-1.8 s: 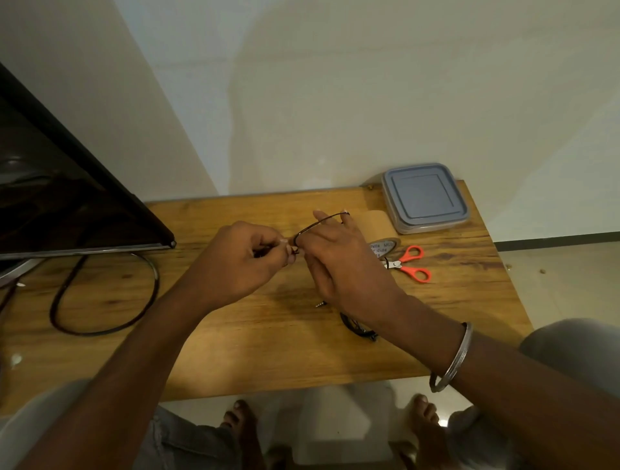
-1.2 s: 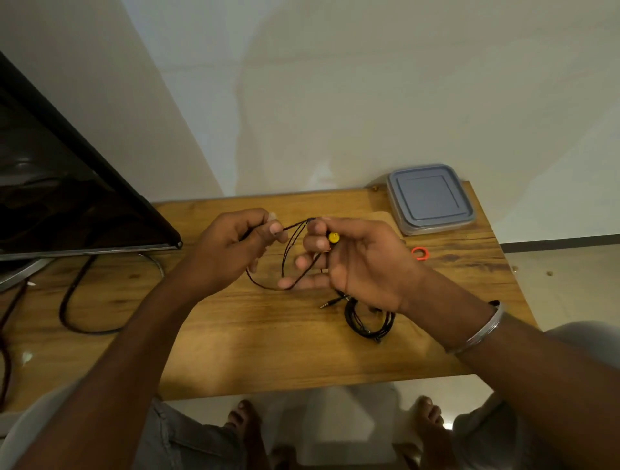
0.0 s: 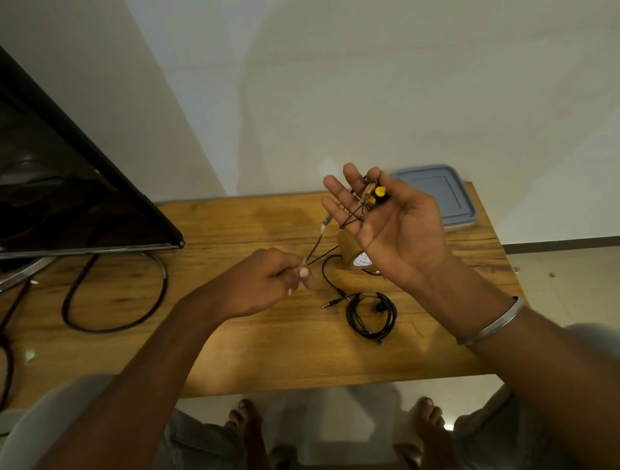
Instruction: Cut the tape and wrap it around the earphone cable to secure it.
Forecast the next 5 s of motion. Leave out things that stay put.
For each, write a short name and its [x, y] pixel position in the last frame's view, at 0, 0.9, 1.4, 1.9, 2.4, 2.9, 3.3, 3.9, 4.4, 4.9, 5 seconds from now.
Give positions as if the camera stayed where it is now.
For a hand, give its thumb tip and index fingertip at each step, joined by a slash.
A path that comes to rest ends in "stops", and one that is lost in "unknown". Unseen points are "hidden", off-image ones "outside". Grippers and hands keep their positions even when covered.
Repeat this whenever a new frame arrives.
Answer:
black earphones with yellow tips: [354, 210] [303, 238] [331, 212] [380, 172] [355, 212] [361, 189] [355, 188] [349, 192] [298, 249] [357, 199] [364, 196]
left hand: [305, 267]/[315, 286] [294, 217]/[295, 246] [290, 190]/[305, 213] [294, 100]/[294, 125] [201, 62]/[222, 109] [261, 218]/[279, 239] [285, 235]/[295, 255] [308, 248]/[308, 279] [280, 217]/[278, 248] [306, 250]/[305, 277] [313, 256]/[311, 284]
right hand: [371, 175]/[365, 174] [304, 240]/[305, 263] [352, 189]/[356, 201] [407, 156]/[414, 161] [360, 203]/[366, 212] [376, 165]/[353, 156] [374, 164]/[356, 150] [348, 182]/[331, 177] [303, 254]/[299, 270] [382, 173]/[388, 173] [388, 170]/[391, 171]

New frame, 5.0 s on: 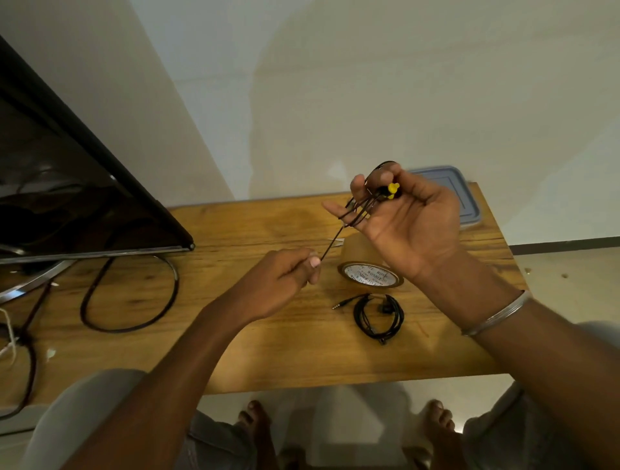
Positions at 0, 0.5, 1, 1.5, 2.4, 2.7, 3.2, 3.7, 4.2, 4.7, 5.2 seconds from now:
black earphones with yellow tips: [366, 198] [315, 240] [316, 254] [325, 249] [325, 243] [329, 239] [335, 231] [335, 230] [334, 239] [326, 251] [297, 268]
left hand: [318, 257]/[316, 285] [296, 232]/[294, 250] [306, 227]/[315, 230] [305, 230]/[320, 244] [304, 247]/[324, 219] [308, 238]/[315, 219] [302, 225]/[302, 230] [304, 247]/[307, 241] [327, 252]/[335, 243] [311, 235]/[309, 272] [277, 277]/[273, 255]
right hand: [388, 173]/[391, 173] [322, 239]/[314, 254] [333, 238]/[341, 252] [343, 228]/[350, 239] [347, 223]/[352, 235] [349, 218]/[353, 231] [356, 211]/[360, 222] [356, 211]/[362, 223] [350, 218]/[355, 231] [344, 225]/[351, 236] [310, 239]/[296, 257]

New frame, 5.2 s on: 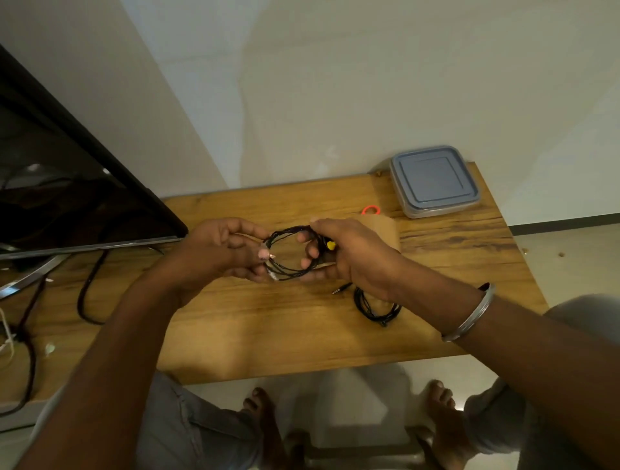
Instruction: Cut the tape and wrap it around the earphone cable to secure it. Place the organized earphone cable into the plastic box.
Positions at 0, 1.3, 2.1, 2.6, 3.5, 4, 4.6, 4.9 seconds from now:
black earphones with yellow tips: [295, 252] [290, 294] stops
roll of brown packing tape: [377, 235] [377, 235] [377, 235] [377, 235] [377, 235] [364, 240] [306, 195] [308, 200]
left hand: [275, 262]/[270, 241] [277, 278]/[269, 257] [301, 255]/[296, 247] [293, 226]/[301, 219] [279, 219]/[285, 210] [267, 217]/[283, 219] [277, 201]/[288, 203] [304, 231]/[312, 208]
right hand: [307, 223]/[294, 242] [307, 270]/[310, 267] [368, 224]/[364, 205] [364, 204]/[356, 201] [365, 207]/[364, 205] [365, 243]/[360, 225] [350, 244]/[347, 218] [346, 241]/[323, 222]

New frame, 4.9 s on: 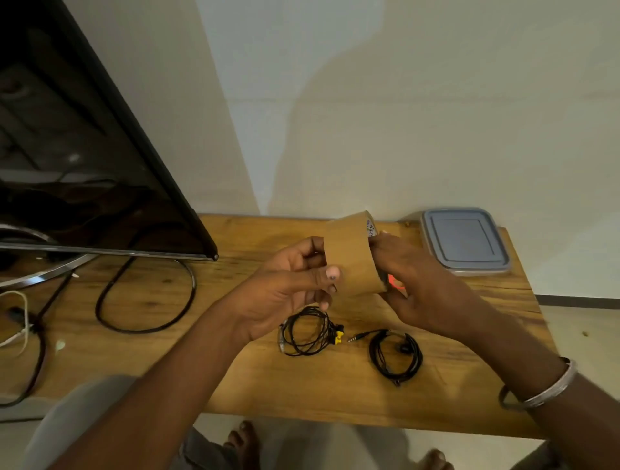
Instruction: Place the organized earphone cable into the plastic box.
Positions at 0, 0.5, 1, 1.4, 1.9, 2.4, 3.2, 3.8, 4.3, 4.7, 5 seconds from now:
roll of brown packing tape: [354, 254] [364, 250] [350, 262] [339, 276] [345, 271] [349, 272] [396, 239] [385, 246] [387, 256] [379, 254] [363, 252]
left hand: [336, 277]/[344, 253] [345, 293]/[349, 275] [336, 257]/[337, 239] [322, 249]/[321, 257] [318, 245]/[325, 258] [332, 253]/[341, 262] [347, 255]/[358, 276] [340, 266]/[343, 271] [339, 268]/[342, 269] [329, 254]/[332, 252] [315, 247]/[314, 248]
right hand: [372, 291]/[354, 269] [371, 262]/[359, 249] [348, 290]/[350, 285] [342, 295]/[342, 289] [347, 288]/[348, 279] [374, 244]/[345, 252] [374, 253]/[382, 234] [377, 250]/[373, 243] [380, 251]/[378, 256] [388, 243]/[386, 249] [423, 235]/[410, 251]

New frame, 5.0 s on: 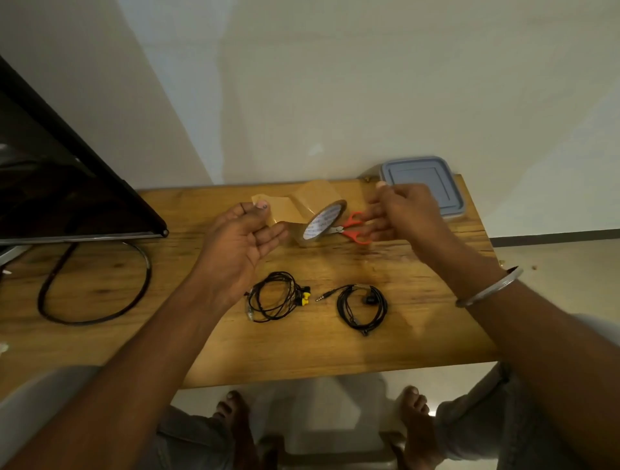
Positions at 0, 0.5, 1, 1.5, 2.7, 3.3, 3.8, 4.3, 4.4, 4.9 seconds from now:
roll of brown packing tape: [319, 209] [296, 207] [311, 217] [275, 202] [318, 218] [322, 216] [335, 210] stops
orange-handled scissors: [347, 229] [345, 230] [360, 239] [309, 245] [282, 246] [294, 243] [370, 266] [372, 261] stops
small piece of brown tape: hidden hidden hidden hidden hidden [271, 209] [273, 206] [284, 215] [282, 214] [301, 215]
left hand: [269, 209]/[267, 210] [260, 202]/[255, 210] [256, 205]/[253, 206] [256, 207]/[254, 206] [277, 214]/[272, 215] [275, 212]/[273, 211] [275, 208]/[272, 211] [283, 214]/[294, 215] [282, 214]/[291, 216] [300, 220]/[308, 235]
right hand: [380, 186]/[369, 205] [362, 239]/[354, 220] [363, 246]/[369, 234] [321, 257]/[303, 269] [295, 251]/[262, 256] [304, 252]/[272, 261] [379, 282]/[370, 273] [389, 256]/[378, 236] [383, 246]/[379, 229] [306, 232]/[301, 234]

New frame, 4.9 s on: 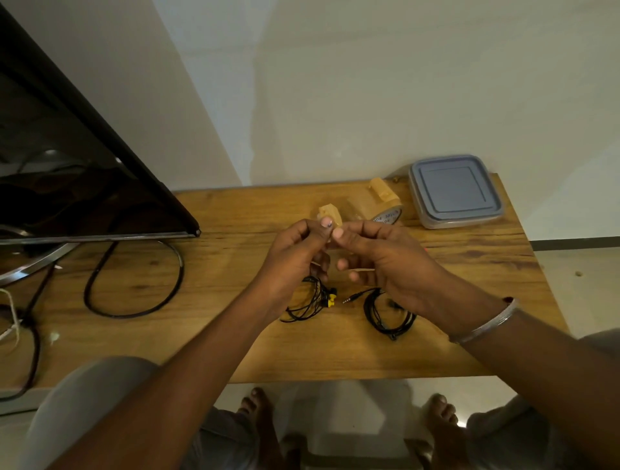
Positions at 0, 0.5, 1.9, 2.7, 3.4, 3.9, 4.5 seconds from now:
black earphones with yellow tips: [308, 299] [308, 299] [321, 294] [317, 290] [326, 296] stops
small piece of brown tape: [329, 216] [340, 210] [338, 258] [329, 265] [333, 270] [329, 270] [322, 270]
left hand: [329, 222]/[335, 236] [289, 192]/[323, 205] [313, 284]/[313, 279] [316, 269]/[318, 267] [325, 272]/[325, 272] [328, 271]/[325, 271] [316, 272]/[327, 275]
right hand: [335, 233]/[329, 235] [342, 221]/[340, 223] [342, 267]/[338, 250] [321, 286]/[316, 261] [326, 278]/[328, 266] [343, 279]/[350, 276] [339, 276]/[336, 268]

